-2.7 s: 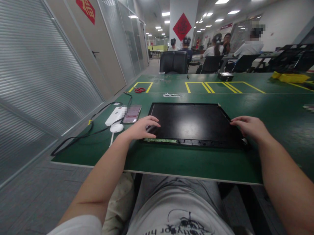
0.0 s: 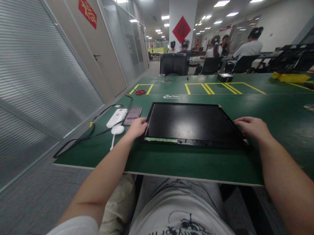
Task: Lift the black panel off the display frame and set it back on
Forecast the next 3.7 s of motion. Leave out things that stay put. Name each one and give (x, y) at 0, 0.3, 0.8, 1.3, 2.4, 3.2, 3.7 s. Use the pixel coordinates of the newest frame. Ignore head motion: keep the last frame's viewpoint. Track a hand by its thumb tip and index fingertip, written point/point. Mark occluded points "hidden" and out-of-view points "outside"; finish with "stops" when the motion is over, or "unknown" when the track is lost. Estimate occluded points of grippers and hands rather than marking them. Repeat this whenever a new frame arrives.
black flat panel: (190, 121) (193, 120) (193, 119) (193, 119) (191, 118) (195, 112) (199, 105)
left hand: (147, 125)/(152, 123) (150, 121)/(150, 117) (150, 120)/(150, 115) (151, 120)/(151, 115) (155, 122)/(156, 115) (155, 121)/(156, 108) (144, 114)/(148, 105)
right hand: (236, 123)/(234, 124) (237, 124)/(236, 124) (237, 124)/(235, 124) (237, 124)/(236, 125) (235, 124)/(234, 125) (236, 121)/(238, 122) (257, 106)/(242, 110)

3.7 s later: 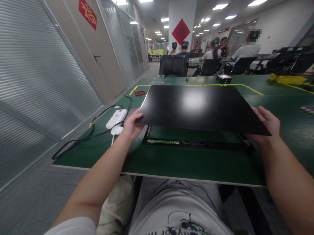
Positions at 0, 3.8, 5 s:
black flat panel: (197, 106) (248, 107) (201, 106)
left hand: (144, 115)/(147, 106) (147, 128)/(152, 124) (144, 111)/(150, 112)
right hand: (255, 107)/(240, 111) (257, 119)/(265, 118) (250, 110)/(249, 105)

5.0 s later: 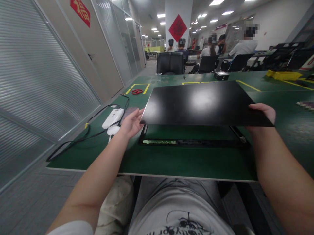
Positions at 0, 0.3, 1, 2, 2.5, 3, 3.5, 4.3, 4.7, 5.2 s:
black flat panel: (199, 104) (185, 110) (182, 115) (186, 117) stops
left hand: (141, 110)/(147, 111) (140, 115)/(144, 108) (142, 116)/(143, 110) (149, 120)/(149, 114) (150, 122)/(150, 116) (151, 124)/(151, 117) stops
right hand: (248, 107)/(246, 102) (229, 114)/(226, 113) (229, 114)/(226, 113) (232, 114)/(230, 113) unknown

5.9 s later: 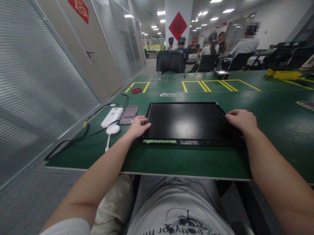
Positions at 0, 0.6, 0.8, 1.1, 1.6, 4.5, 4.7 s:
left hand: (151, 125)/(150, 121) (151, 125)/(150, 122) (151, 125)/(150, 122) (152, 125)/(150, 118) (156, 137)/(157, 130) (144, 125)/(147, 124) (145, 123)/(149, 121)

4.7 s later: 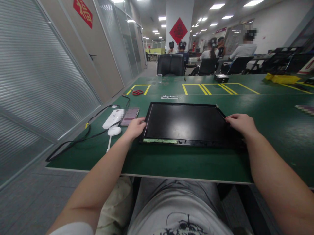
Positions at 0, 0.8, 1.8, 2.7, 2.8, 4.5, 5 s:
black flat panel: (187, 122) (188, 121) (186, 122) (184, 123) (184, 123) (185, 117) (190, 111)
left hand: (146, 125)/(150, 123) (149, 120)/(147, 117) (153, 123)/(152, 117) (152, 125)/(151, 122) (153, 125)/(151, 122) (149, 118)/(146, 109) (143, 114)/(143, 108)
right hand: (227, 120)/(226, 121) (227, 120)/(226, 122) (226, 120)/(224, 121) (224, 120)/(221, 121) (224, 121)/(221, 121) (225, 116)/(225, 119) (232, 112)/(223, 106)

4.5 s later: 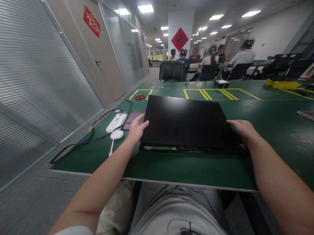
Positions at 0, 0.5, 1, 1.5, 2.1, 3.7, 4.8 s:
black flat panel: (186, 121) (191, 116) (209, 110) (250, 110) (249, 112) (195, 116) (184, 123)
left hand: (151, 122)/(149, 114) (145, 119)/(146, 112) (149, 125)/(149, 121) (150, 129)/(152, 126) (151, 131)/(153, 128) (146, 118)/(149, 117) (148, 118)/(144, 118)
right hand: (226, 121)/(227, 124) (233, 117)/(223, 112) (244, 114)/(244, 112) (259, 119)/(272, 119) (257, 121)/(269, 120) (242, 114)/(240, 112) (230, 122)/(229, 119)

